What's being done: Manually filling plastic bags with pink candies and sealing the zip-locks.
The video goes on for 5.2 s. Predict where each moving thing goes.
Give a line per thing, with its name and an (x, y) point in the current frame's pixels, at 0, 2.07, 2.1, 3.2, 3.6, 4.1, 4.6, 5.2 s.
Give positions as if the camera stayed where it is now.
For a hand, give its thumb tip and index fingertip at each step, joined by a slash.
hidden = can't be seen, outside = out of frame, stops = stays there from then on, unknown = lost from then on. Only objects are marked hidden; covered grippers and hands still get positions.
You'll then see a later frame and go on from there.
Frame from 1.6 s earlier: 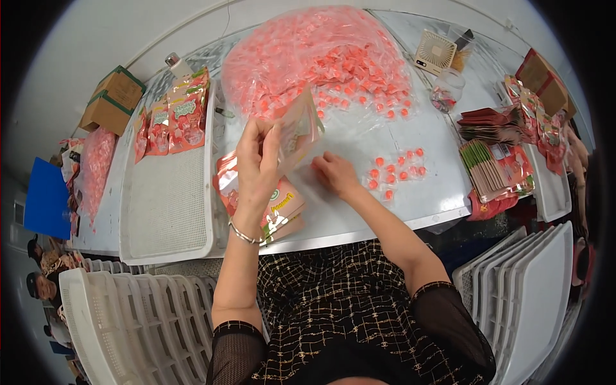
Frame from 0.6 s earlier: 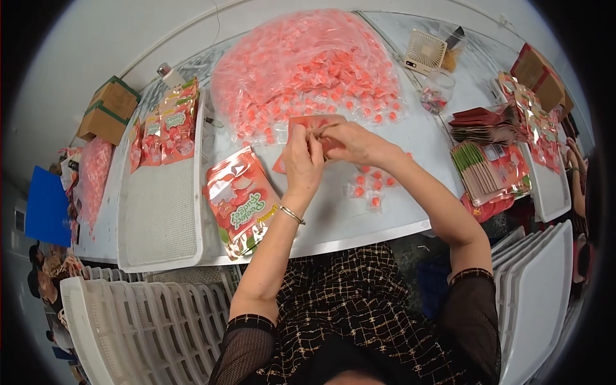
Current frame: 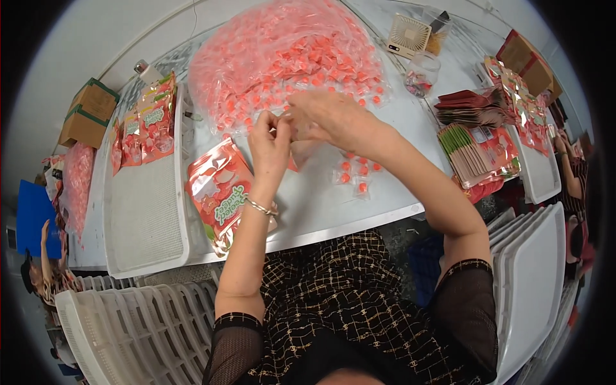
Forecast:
red Peeled Fudge zip pouch: (300, 144) (302, 145) (303, 145) (313, 141) (298, 165) (283, 140) (265, 158) (261, 150)
handful of wrapped pink candies: (354, 173) (326, 90) (321, 95) hidden hidden hidden hidden hidden
handful of wrapped pink candies: (385, 152) (385, 152) (385, 152) (375, 151) (297, 114) hidden hidden hidden
left hand: (285, 120)/(282, 126) (299, 127)/(298, 133) (300, 128)/(299, 134) (296, 131)/(292, 139) (290, 127)/(289, 134) (285, 128)/(285, 134) (252, 121)/(253, 126) (247, 123)/(263, 132)
right hand: (305, 136)/(301, 122) (324, 85)/(315, 80) (319, 92)/(310, 86) (361, 152)/(365, 144) (305, 100)/(302, 91) (314, 166)/(301, 140) (303, 155)/(304, 146) (298, 148)/(290, 134)

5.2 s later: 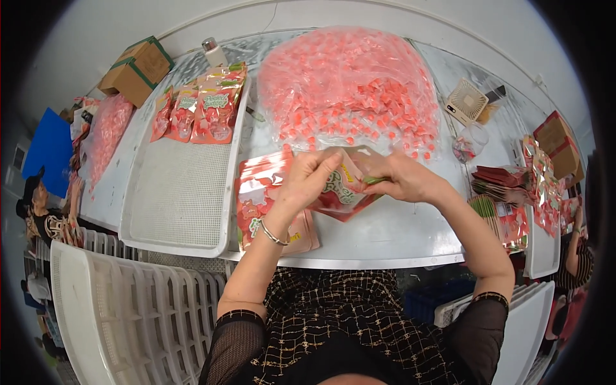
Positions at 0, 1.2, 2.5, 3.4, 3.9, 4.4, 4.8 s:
red Peeled Fudge zip pouch: (344, 185) (295, 193) (239, 171) (159, 126) (159, 118) stops
left hand: (333, 154)/(339, 164) (291, 172)/(292, 163) (229, 154)/(233, 149) (164, 137)/(149, 140) (193, 129)/(174, 112) (202, 127)/(195, 120) (281, 242)/(281, 228)
right hand: (369, 191)/(365, 176) (311, 171)/(308, 166) (274, 138)/(270, 135) (293, 158)/(289, 155) (356, 136)/(355, 135) (349, 135)/(350, 123) (365, 140)/(372, 127)

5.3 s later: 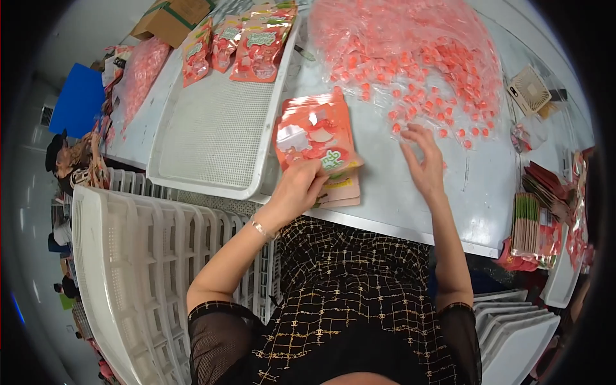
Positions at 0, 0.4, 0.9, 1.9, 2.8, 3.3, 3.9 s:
red Peeled Fudge zip pouch: (316, 140) (317, 146) (314, 145) (307, 150) (314, 154) (321, 154) (313, 159)
handful of wrapped pink candies: hidden hidden hidden (441, 110) (432, 103) (413, 151) (409, 164)
left hand: (325, 179)/(319, 179) (323, 151)/(317, 154) (320, 129)/(319, 129) (299, 134)/(297, 144) (299, 143)/(298, 151) (301, 143)/(299, 152) (292, 143)/(293, 151)
right hand: (402, 147)/(404, 131) (350, 176)/(347, 169) (334, 177)/(332, 168) (474, 173)/(475, 151) (410, 103)/(429, 88) (402, 146)/(405, 132) (414, 140)/(413, 133)

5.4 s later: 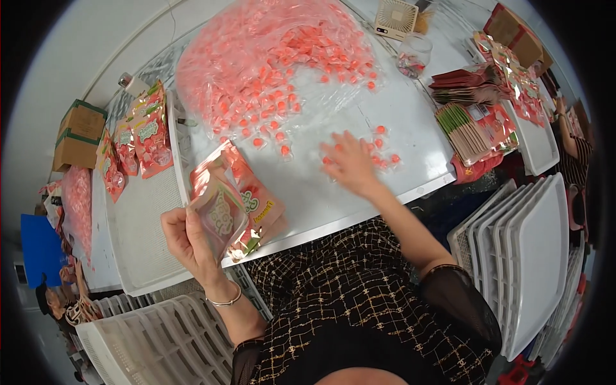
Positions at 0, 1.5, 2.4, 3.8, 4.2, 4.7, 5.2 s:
red Peeled Fudge zip pouch: (218, 214) (212, 221) (231, 198) (297, 131) (288, 146) (279, 147) (303, 141)
handful of wrapped pink candies: (269, 135) (296, 152) (296, 176) (297, 87) hidden hidden hidden
handful of wrapped pink candies: (346, 156) (364, 148) (364, 148) (364, 148) (364, 148) (366, 147) (296, 103)
left hand: (188, 213)/(190, 219) (180, 222)/(184, 227) (197, 191)/(200, 198) (280, 121)/(275, 121) (279, 123)/(277, 129) (257, 134)/(260, 141) (286, 125)/(285, 128)
right hand: (331, 160)/(330, 143) (305, 123)/(302, 113) (281, 190)/(281, 173) (292, 101)/(294, 94) (293, 138)/(287, 121) (346, 155)/(345, 137) (317, 80)/(316, 79)

